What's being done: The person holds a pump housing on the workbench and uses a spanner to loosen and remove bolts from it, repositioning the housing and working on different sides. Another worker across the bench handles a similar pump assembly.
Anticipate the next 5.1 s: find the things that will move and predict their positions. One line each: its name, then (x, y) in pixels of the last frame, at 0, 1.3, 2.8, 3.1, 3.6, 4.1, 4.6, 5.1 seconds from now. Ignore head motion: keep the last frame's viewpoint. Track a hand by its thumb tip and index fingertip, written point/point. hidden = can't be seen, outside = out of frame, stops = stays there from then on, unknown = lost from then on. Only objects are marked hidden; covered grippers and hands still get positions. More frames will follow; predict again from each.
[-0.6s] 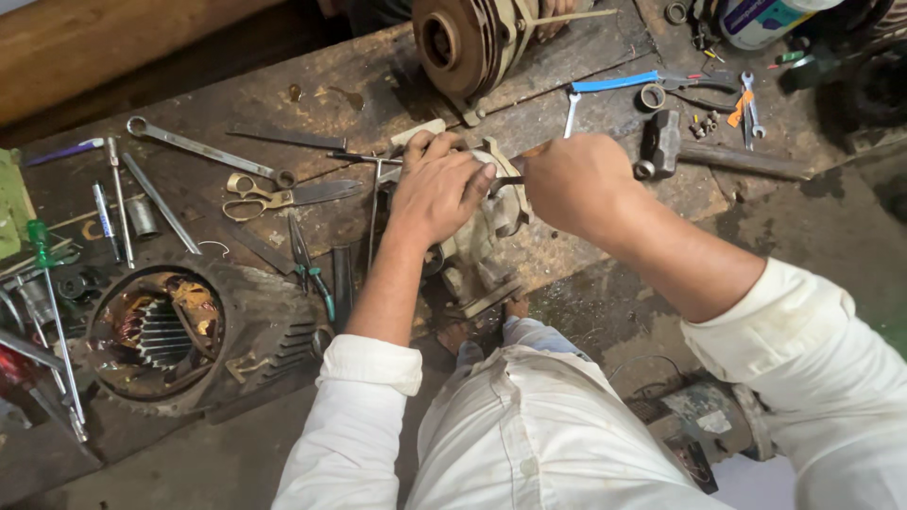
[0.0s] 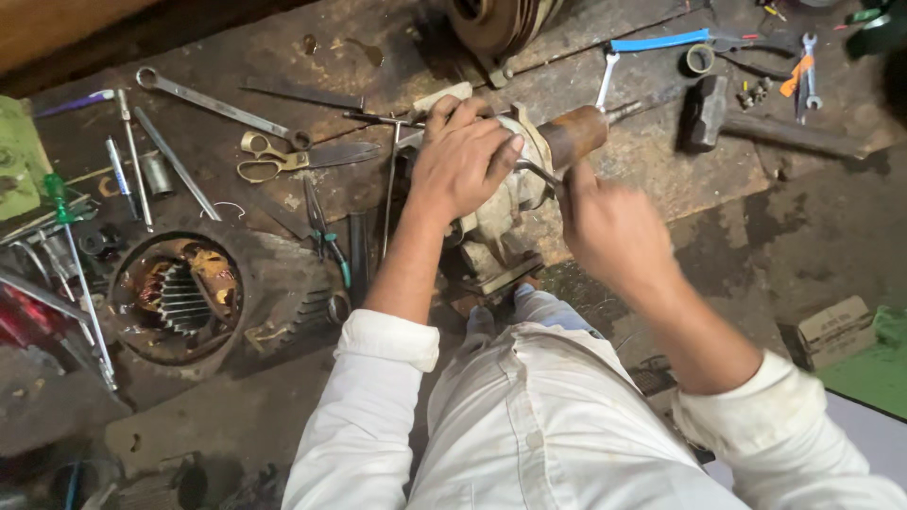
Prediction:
steel offset ring spanner: (561, 190) (532, 206) (495, 51) (509, 74) (587, 166) (576, 222) (501, 65) (540, 239)
left hand: (517, 142)/(506, 139) (517, 139)/(501, 141) (467, 107)/(458, 73) (466, 117)/(455, 77) (466, 120)/(463, 78) (464, 115)/(465, 72) stops
right hand: (571, 198)/(583, 193) (541, 212)/(547, 200) (481, 49)/(491, 75) (511, 75)/(509, 81) (552, 144)/(552, 162) (583, 245)/(583, 220) outside/(500, 44) (552, 270)/(541, 257)

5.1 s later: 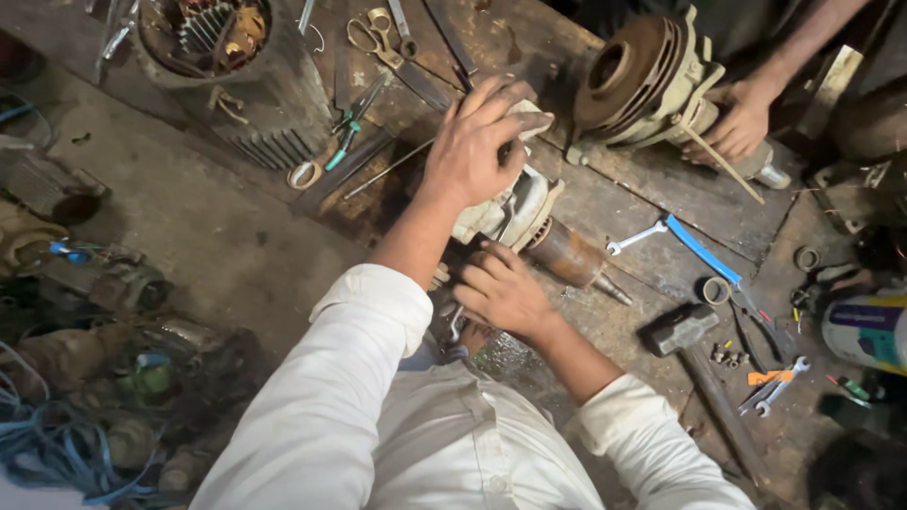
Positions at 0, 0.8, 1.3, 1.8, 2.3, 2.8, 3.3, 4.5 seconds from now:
steel offset ring spanner: (472, 280) (599, 153) (585, 155) (509, 286) (473, 280) (584, 163) (584, 163) (593, 160)
right hand: (457, 311)/(459, 293) (676, 121)/(614, 147) (646, 103)/(606, 130) (491, 241)/(489, 234) (443, 324)/(458, 305) (666, 89)/(625, 114) (673, 87)/(636, 118) (669, 121)/(625, 126)

